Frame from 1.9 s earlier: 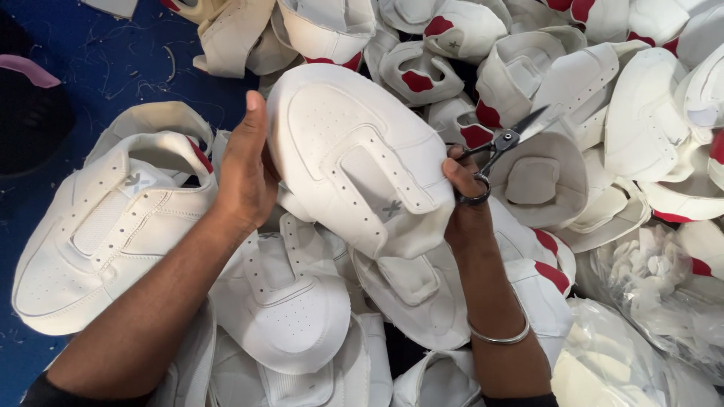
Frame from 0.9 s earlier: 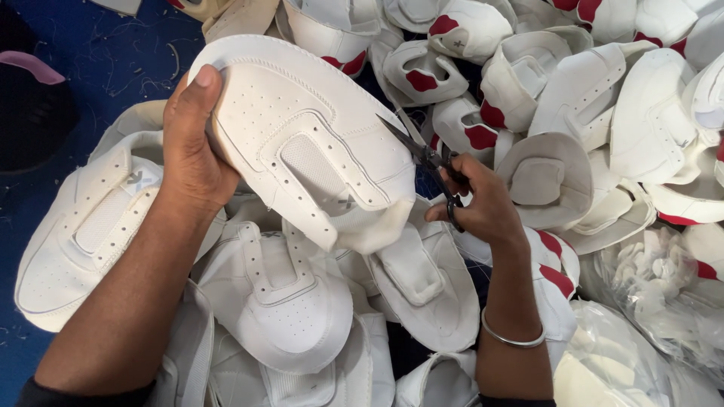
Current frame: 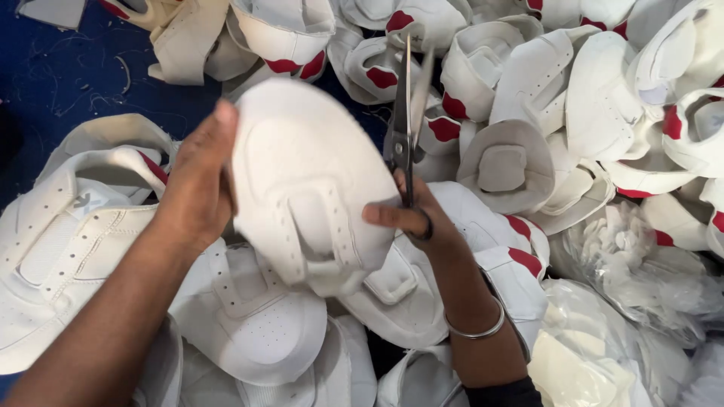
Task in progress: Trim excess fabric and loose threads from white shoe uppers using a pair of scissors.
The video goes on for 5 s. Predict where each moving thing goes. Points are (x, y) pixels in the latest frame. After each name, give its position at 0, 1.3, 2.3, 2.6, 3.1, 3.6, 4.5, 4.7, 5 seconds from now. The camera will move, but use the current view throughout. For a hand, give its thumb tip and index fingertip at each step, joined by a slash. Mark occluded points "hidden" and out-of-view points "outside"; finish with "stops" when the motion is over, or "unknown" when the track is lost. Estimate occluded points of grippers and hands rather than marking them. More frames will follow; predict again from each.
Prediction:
white shoe upper: (311, 187) (290, 125) (278, 153) (285, 165) (256, 152) (279, 138) (327, 119) (290, 92) (237, 90)
black-handled scissors: (404, 149) (406, 126) (351, 165) (342, 174) (342, 233) (319, 232) (316, 214) stops
left hand: (233, 120)/(267, 125) (284, 143)/(279, 127) (258, 147)/(244, 129) (300, 169)/(290, 165) (248, 127)/(259, 143) (281, 148)/(289, 154) (310, 152)/(310, 158) (277, 123)/(284, 127) (201, 91)/(229, 89)
right hand: (375, 217)/(370, 183) (384, 164)/(379, 177) (359, 206)/(383, 222) (353, 214)/(379, 230) (331, 239)/(363, 261) (327, 226)/(334, 267) (332, 200)/(321, 241) (332, 207)/(325, 246) (328, 221)/(320, 261)

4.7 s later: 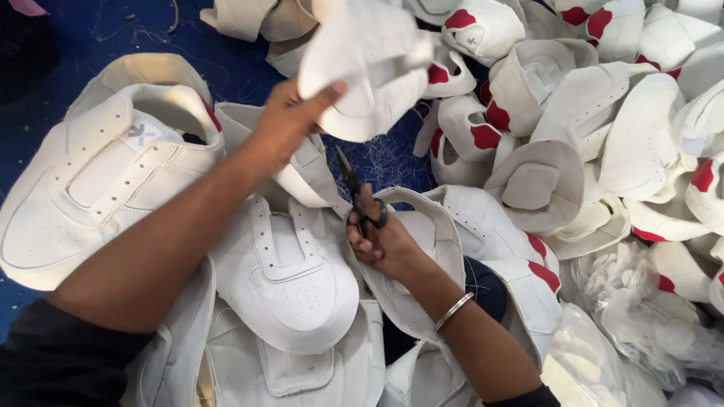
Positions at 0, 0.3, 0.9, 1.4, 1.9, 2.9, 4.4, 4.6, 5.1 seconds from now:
white shoe upper: (362, 68) (322, 54) (327, 60) (338, 49) (406, 123) (311, 52) (314, 63) (311, 65) (319, 68)
black-handled scissors: (354, 189) (356, 186) (361, 186) (411, 159) (516, 169) (386, 168) (391, 165) stops
left hand: (347, 94)/(344, 100) (296, 47)/(311, 52) (299, 50)/(314, 59) (307, 63)/(317, 36) (372, 185)/(371, 139) (319, 97)/(312, 59) (321, 93)/(319, 57) stops
right hand: (374, 186)/(357, 221) (372, 197)/(352, 234) (350, 225)/(375, 243) (422, 197)/(394, 209) (438, 182)/(453, 178) (368, 214)/(406, 221) (379, 198)/(413, 213) (377, 199)/(412, 214) (382, 196)/(417, 209)

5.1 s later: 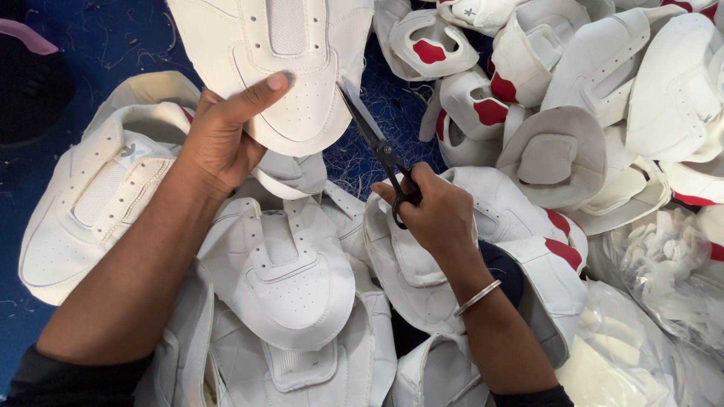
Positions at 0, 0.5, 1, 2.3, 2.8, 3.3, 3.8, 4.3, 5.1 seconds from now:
white shoe upper: (281, 62) (276, 61) (280, 61) (286, 67) (280, 65) (299, 74) (303, 75) (402, 123) (368, 123)
black-handled scissors: (384, 151) (385, 147) (383, 150) (391, 143) (375, 157) (380, 151) (411, 137) (479, 151) (478, 134)
left hand: (282, 87)/(284, 52) (278, 82)/(279, 52) (290, 92)/(288, 56) (291, 93)/(289, 58) (292, 92)/(287, 55) (310, 112)/(306, 76) (318, 120)/(305, 77) (372, 226)/(409, 204) (332, 126)/(326, 112)
right hand: (375, 189)/(415, 199) (373, 193)/(413, 204) (383, 194)/(412, 200) (388, 187)/(408, 197) (374, 200)/(406, 202) (369, 189)/(414, 199) (387, 185)/(409, 196) (427, 177)/(412, 153) (403, 186)/(406, 162)

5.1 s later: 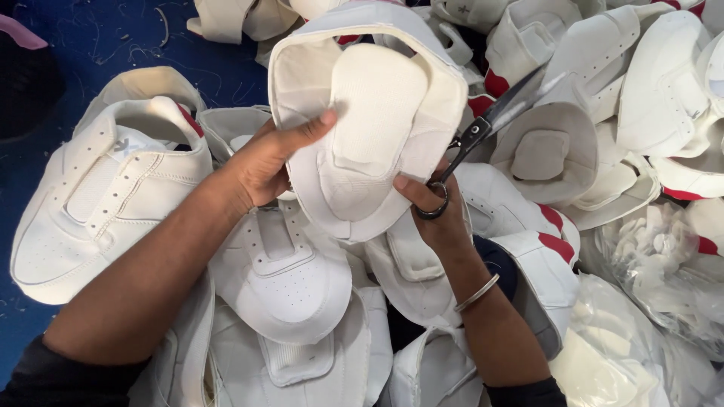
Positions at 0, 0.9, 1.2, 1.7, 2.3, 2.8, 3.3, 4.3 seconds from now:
white shoe upper: (368, 119) (291, 72) (295, 74) (293, 75) (291, 73) (299, 75) (306, 74) (393, 102)
black-handled scissors: (477, 130) (372, 152) (374, 149) (375, 147) (389, 142) (367, 157) (367, 157) (483, 160)
left hand: (332, 121)/(326, 107) (276, 82)/(251, 76) (282, 84)/(258, 78) (283, 81)/(267, 73) (280, 79)/(261, 66) (309, 102)/(283, 75) (320, 126)/(297, 82) (348, 146)/(346, 117)
right hand: (403, 182)/(406, 158) (369, 192)/(402, 201) (371, 189)/(405, 197) (375, 183)/(412, 194) (383, 189)/(411, 199) (362, 195)/(407, 199) (369, 204)/(393, 207) (395, 179)/(408, 156)

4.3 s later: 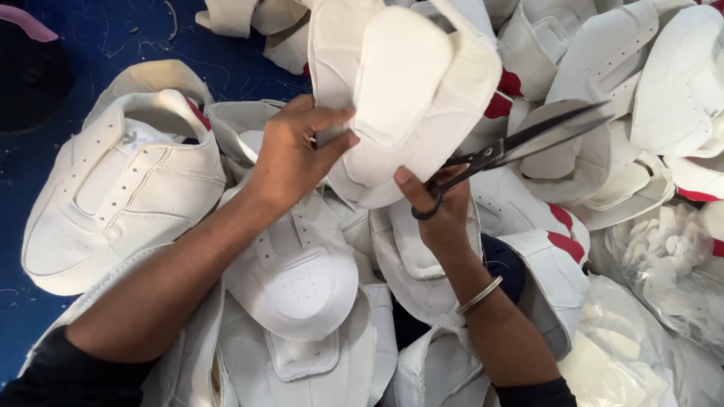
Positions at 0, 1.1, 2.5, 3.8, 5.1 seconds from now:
white shoe upper: (398, 96) (389, 95) (383, 93) (357, 91) (359, 91)
black-handled scissors: (489, 156) (471, 175) (476, 141) (370, 157) (365, 160)
left hand: (352, 141)/(350, 111) (341, 139)/(339, 131) (315, 116)/(320, 112) (305, 94)/(303, 94) (306, 99)/(304, 102)
right hand: (399, 175)/(412, 152) (394, 179)/(412, 163) (397, 169)/(405, 151) (391, 192)/(410, 191) (383, 196)/(405, 193)

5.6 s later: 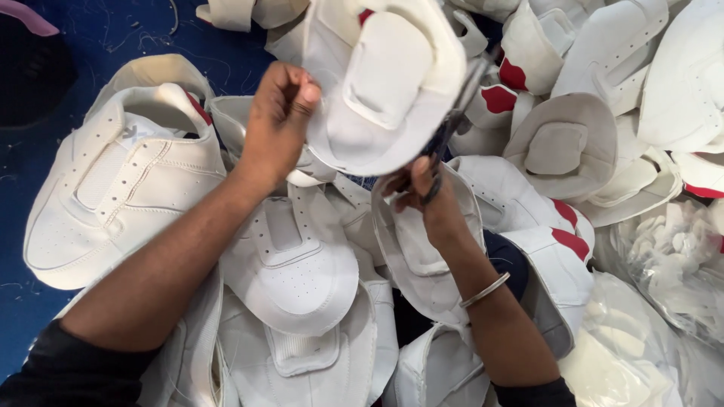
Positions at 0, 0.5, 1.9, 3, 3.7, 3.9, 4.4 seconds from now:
white shoe upper: (385, 81) (411, 89) (358, 86) (429, 83) (372, 146) (367, 126) (340, 131)
black-handled scissors: (446, 130) (507, 146) (367, 155) (544, 145) (521, 134) (500, 128) (486, 131)
left hand: (317, 90)/(310, 89) (356, 133)/(345, 94) (307, 91)/(300, 93) (273, 66)/(251, 43) (330, 99)/(340, 89) (325, 92)/(334, 88) (309, 85)/(318, 75)
right hand: (420, 154)/(398, 161) (412, 163)/(432, 146) (391, 187)/(410, 181) (452, 148)/(474, 144) (448, 154)/(442, 148) (461, 137)/(441, 143) (424, 151)/(432, 154)

